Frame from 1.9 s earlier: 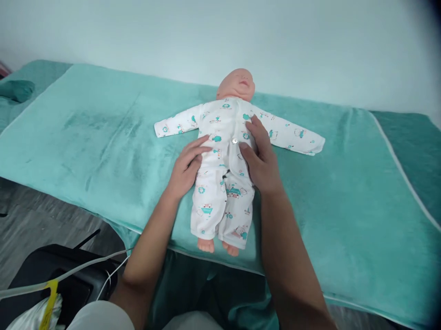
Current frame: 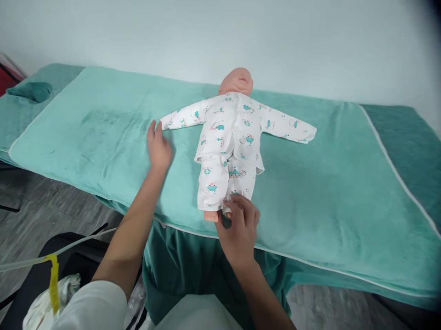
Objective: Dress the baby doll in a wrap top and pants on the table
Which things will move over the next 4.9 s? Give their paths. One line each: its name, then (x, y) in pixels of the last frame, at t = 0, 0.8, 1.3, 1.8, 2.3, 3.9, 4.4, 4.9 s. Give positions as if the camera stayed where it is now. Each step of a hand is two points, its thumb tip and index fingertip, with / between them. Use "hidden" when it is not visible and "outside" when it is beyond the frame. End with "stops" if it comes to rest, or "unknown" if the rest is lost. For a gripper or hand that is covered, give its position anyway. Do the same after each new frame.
baby doll: (231, 133) (231, 133) (231, 133) (231, 133) (232, 126) (237, 121) stops
white baby top with teal print: (232, 125) (232, 125) (232, 125) (232, 125) (234, 113) stops
bundle of cream printed baby clothes: (52, 303) (52, 303) (52, 303) (52, 303) (52, 303) outside outside (56, 258)
left hand: (165, 139)/(165, 124) (208, 212)/(207, 207) (206, 203)/(205, 201) (181, 166)/(186, 170) (216, 115)/(211, 110) (57, 321)/outside outside (56, 264)/(50, 273)
right hand: (220, 210)/(220, 204) (230, 218)/(242, 212) (240, 211)/(242, 216) (271, 190)/(271, 186) (262, 115)/(253, 125) unknown

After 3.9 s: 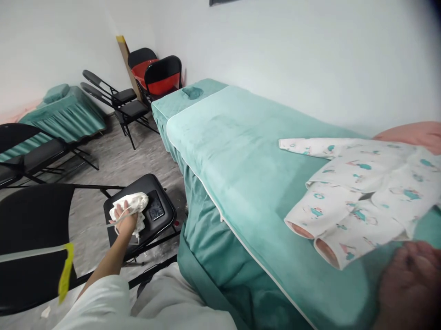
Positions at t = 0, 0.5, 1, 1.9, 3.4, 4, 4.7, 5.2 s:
white baby top with teal print: (396, 167) (396, 167) (396, 167) (396, 167) (378, 174) (378, 174) (386, 174) (389, 175)
bundle of cream printed baby clothes: (131, 209) (132, 209) (162, 179) (374, 209) outside stops
left hand: (138, 210)/(127, 202) (131, 205)/(127, 207) (159, 183)/(154, 184) (388, 245)/(368, 208) (427, 140)/outside (421, 140)/outside (424, 141)/outside (415, 141)/(436, 145)

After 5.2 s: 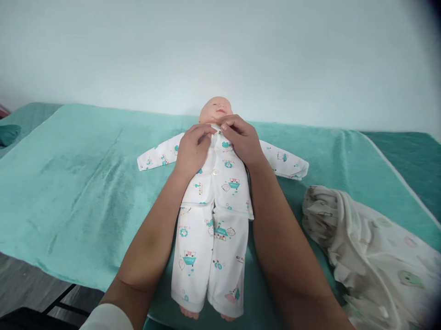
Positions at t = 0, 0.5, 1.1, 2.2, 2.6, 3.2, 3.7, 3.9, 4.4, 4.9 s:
left hand: (208, 136)/(218, 134) (208, 153)/(216, 147) (209, 154)/(215, 150) (208, 154)/(216, 153) (216, 160)/(219, 161) (210, 170)/(211, 173) (215, 170)/(213, 173) (215, 172)/(214, 173) (216, 175)/(214, 174) (217, 175)/(214, 174)

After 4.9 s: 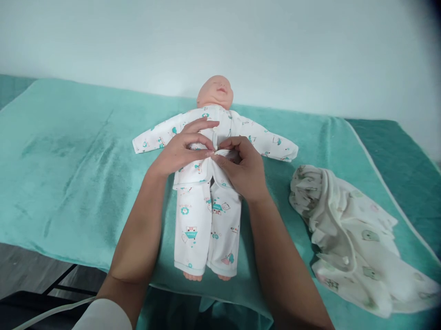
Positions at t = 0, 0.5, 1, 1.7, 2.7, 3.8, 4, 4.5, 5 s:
left hand: (218, 154)/(214, 154) (219, 155)/(214, 154) (220, 155)/(213, 154) (219, 156)/(214, 154) (220, 143)/(209, 148) (150, 134)/(149, 122) (158, 132)/(164, 115) (182, 124)/(190, 114) (172, 126)/(179, 118)
right hand: (213, 155)/(220, 148) (212, 154)/(222, 145) (214, 154)/(223, 144) (216, 155)/(226, 141) (230, 146)/(228, 147) (270, 149)/(271, 138) (262, 146)/(261, 134) (238, 124)/(227, 115) (258, 125)/(246, 121)

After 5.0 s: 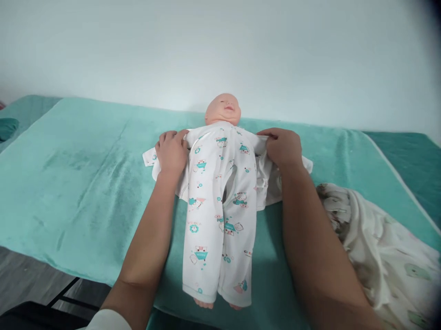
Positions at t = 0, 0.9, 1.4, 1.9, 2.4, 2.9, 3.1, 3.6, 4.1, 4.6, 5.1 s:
baby doll: (222, 179) (222, 179) (222, 181) (223, 182) (228, 181) (243, 178) (234, 183) (226, 183) (225, 181) (225, 180) (217, 180)
white baby top with teal print: (223, 165) (224, 164) (185, 178) (183, 176) (184, 176) (193, 174) (189, 177) (184, 176) (267, 184) (269, 185) (268, 178)
white baby pants with teal print: (220, 215) (220, 215) (220, 215) (220, 215) (224, 223) (234, 223) (228, 226) (225, 218) (225, 218) (223, 220) (216, 224)
left hand: (182, 141)/(189, 133) (181, 145)/(189, 132) (184, 147)/(188, 133) (176, 142)/(177, 135) (175, 142)/(178, 136) (166, 148)/(170, 138) (169, 149)/(171, 131) (169, 151)/(171, 139) (172, 153)/(177, 132) (260, 145)/(257, 144) (254, 149)/(256, 144)
right hand: (270, 139)/(257, 135) (246, 132)/(240, 130) (192, 145)/(189, 138) (193, 147)/(191, 138) (190, 144)/(181, 137) (209, 129)/(204, 129) (195, 137)/(189, 135) (230, 132)/(220, 128) (264, 154)/(258, 140) (275, 154)/(271, 139) (277, 151)/(275, 141)

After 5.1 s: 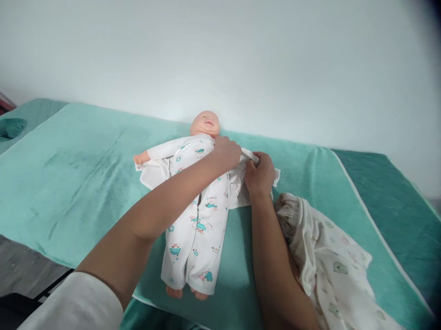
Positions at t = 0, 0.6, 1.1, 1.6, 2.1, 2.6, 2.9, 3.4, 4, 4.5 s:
baby doll: (200, 185) (196, 183) (185, 183) (191, 187) (185, 187) stops
white baby pants with teal print: (196, 225) (193, 222) (186, 220) (193, 224) (192, 219) (195, 224) (195, 227) stops
left hand: (230, 160)/(234, 155) (225, 150)/(230, 148) (212, 144)/(218, 141) (215, 149)/(217, 149) (196, 150)/(186, 144) (209, 156)/(201, 158) (214, 161)/(201, 164) (212, 158)/(198, 169) (209, 157)/(198, 170) (208, 158)/(198, 169)
right hand: (250, 162)/(251, 154) (257, 164)/(257, 157) (259, 162)/(263, 158) (255, 154)/(256, 149) (211, 160)/(212, 154) (197, 171)/(204, 156) (198, 169)/(208, 166) (200, 170)/(211, 174) (202, 171)/(218, 179) (206, 174)/(219, 181)

